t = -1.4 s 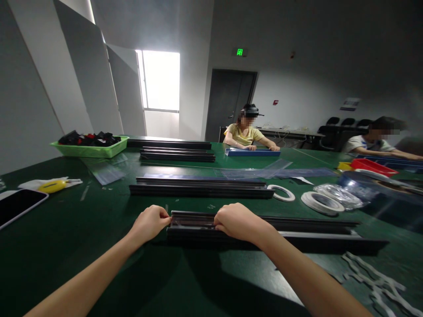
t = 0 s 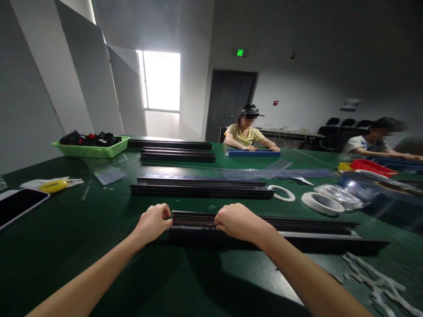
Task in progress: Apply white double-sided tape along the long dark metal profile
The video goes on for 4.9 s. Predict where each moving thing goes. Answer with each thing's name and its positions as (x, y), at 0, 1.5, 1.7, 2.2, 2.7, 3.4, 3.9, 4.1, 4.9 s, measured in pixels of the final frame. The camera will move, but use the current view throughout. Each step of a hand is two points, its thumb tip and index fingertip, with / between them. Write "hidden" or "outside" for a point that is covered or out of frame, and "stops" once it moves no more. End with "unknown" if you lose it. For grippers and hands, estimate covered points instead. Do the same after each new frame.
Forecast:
long dark metal profile: (270, 233) (271, 233) (270, 234) (269, 234) (270, 233) (258, 233) stops
white double-sided tape strip: (210, 226) (209, 218) (210, 221) (212, 227) stops
left hand: (170, 219)/(169, 217) (187, 238)/(182, 228) (186, 238)/(182, 230) (188, 239)/(185, 230) (191, 238)/(186, 235) (178, 236)/(172, 230) (179, 236)/(176, 227) (179, 236)/(177, 226) (186, 236)/(181, 230)
right hand: (219, 226)/(221, 228) (224, 218)/(224, 223) (228, 220)/(226, 226) (227, 223)/(224, 228) stops

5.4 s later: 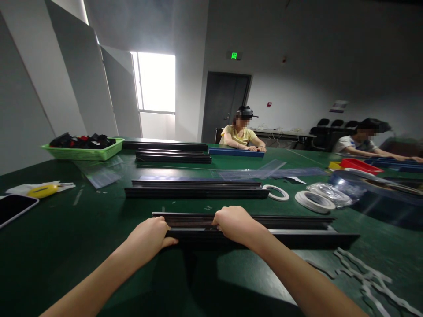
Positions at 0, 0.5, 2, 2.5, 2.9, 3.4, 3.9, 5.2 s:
long dark metal profile: (248, 232) (248, 233) (249, 233) (248, 233) (248, 233) (248, 233) (238, 232) (238, 233)
white double-sided tape strip: (208, 229) (209, 229) (208, 217) (210, 223) (211, 228) stops
left hand: (178, 239)/(173, 237) (176, 239)/(173, 229) (185, 236)/(179, 230) (182, 238)/(175, 232) (182, 238)/(178, 231) (184, 240)/(183, 233) (174, 241)/(173, 239) (175, 246)/(168, 232)
right hand: (222, 226)/(216, 226) (222, 227)/(220, 229) (218, 212)/(219, 214) (226, 221)/(220, 224) (231, 225)/(226, 229) stops

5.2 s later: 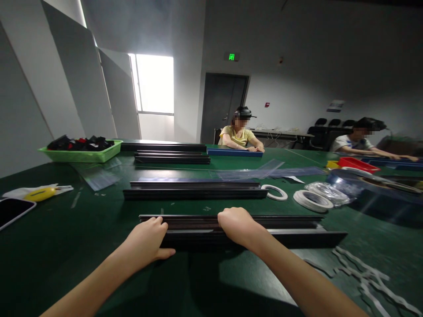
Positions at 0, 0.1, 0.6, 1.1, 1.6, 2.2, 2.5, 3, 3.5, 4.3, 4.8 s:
long dark metal profile: (236, 233) (236, 233) (236, 233) (236, 233) (226, 234) (225, 234) (225, 234) (224, 234) (225, 234) (215, 235) (215, 235)
left hand: (173, 247)/(167, 234) (174, 247)/(166, 235) (181, 242)/(179, 233) (182, 241)/(182, 237) (167, 245)/(163, 241) (171, 252)/(172, 230) (175, 251)/(171, 234) (183, 247)/(180, 236) (184, 242)/(184, 238) (172, 246)/(168, 236) (174, 247)/(172, 233)

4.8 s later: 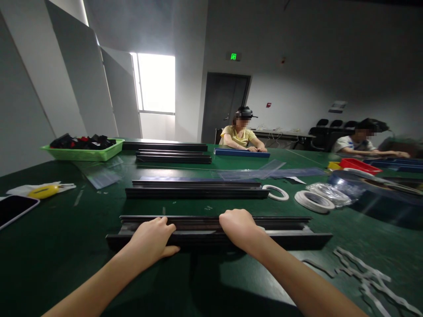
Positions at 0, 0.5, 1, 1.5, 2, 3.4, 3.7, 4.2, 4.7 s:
long dark metal profile: (217, 234) (217, 234) (217, 235) (216, 234) (217, 235) (217, 233) (204, 233) stops
left hand: (177, 245)/(174, 232) (177, 244)/(169, 236) (177, 244)/(175, 230) (178, 244)/(176, 229) (178, 243)/(171, 233) (183, 246)/(182, 240) (167, 245)/(166, 241) (166, 243)/(162, 236) (170, 245)/(172, 228)

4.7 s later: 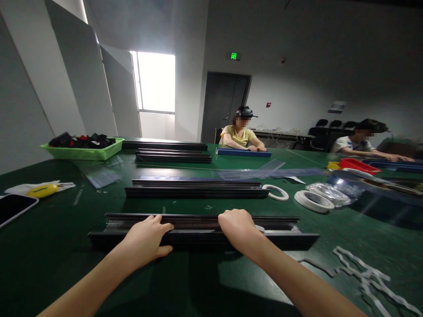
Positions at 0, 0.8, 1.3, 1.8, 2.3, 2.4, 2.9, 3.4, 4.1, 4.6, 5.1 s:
long dark metal profile: (204, 233) (204, 232) (192, 233) (191, 234) (191, 234) (191, 234) (192, 233) (181, 234) stops
left hand: (170, 245)/(173, 228) (184, 240)/(183, 238) (170, 242)/(166, 240) (166, 248)/(164, 235) (169, 251)/(172, 231) (173, 248)/(173, 235) (184, 242)/(184, 238) (172, 242)/(173, 239) (167, 251)/(159, 239) (168, 255)/(171, 226) (184, 244)/(183, 239)

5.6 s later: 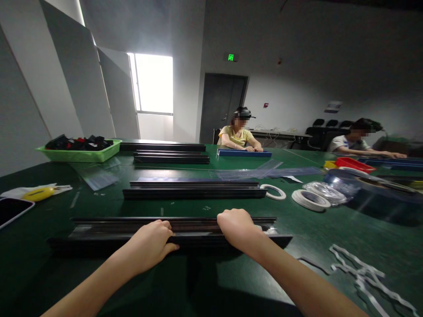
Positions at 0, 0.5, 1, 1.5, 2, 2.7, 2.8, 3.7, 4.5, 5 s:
long dark metal profile: (174, 236) (166, 237) (165, 237) (165, 236) (165, 236) (166, 235) (163, 236) (154, 238) (154, 237) (147, 239)
left hand: (180, 244)/(177, 243) (168, 244)/(163, 241) (171, 251)/(166, 235) (175, 245)/(171, 235) (177, 247)/(181, 241) (181, 245)/(178, 245) (178, 245)/(173, 246) (176, 248)/(169, 237) (184, 244)/(182, 243) (181, 246)/(177, 246)

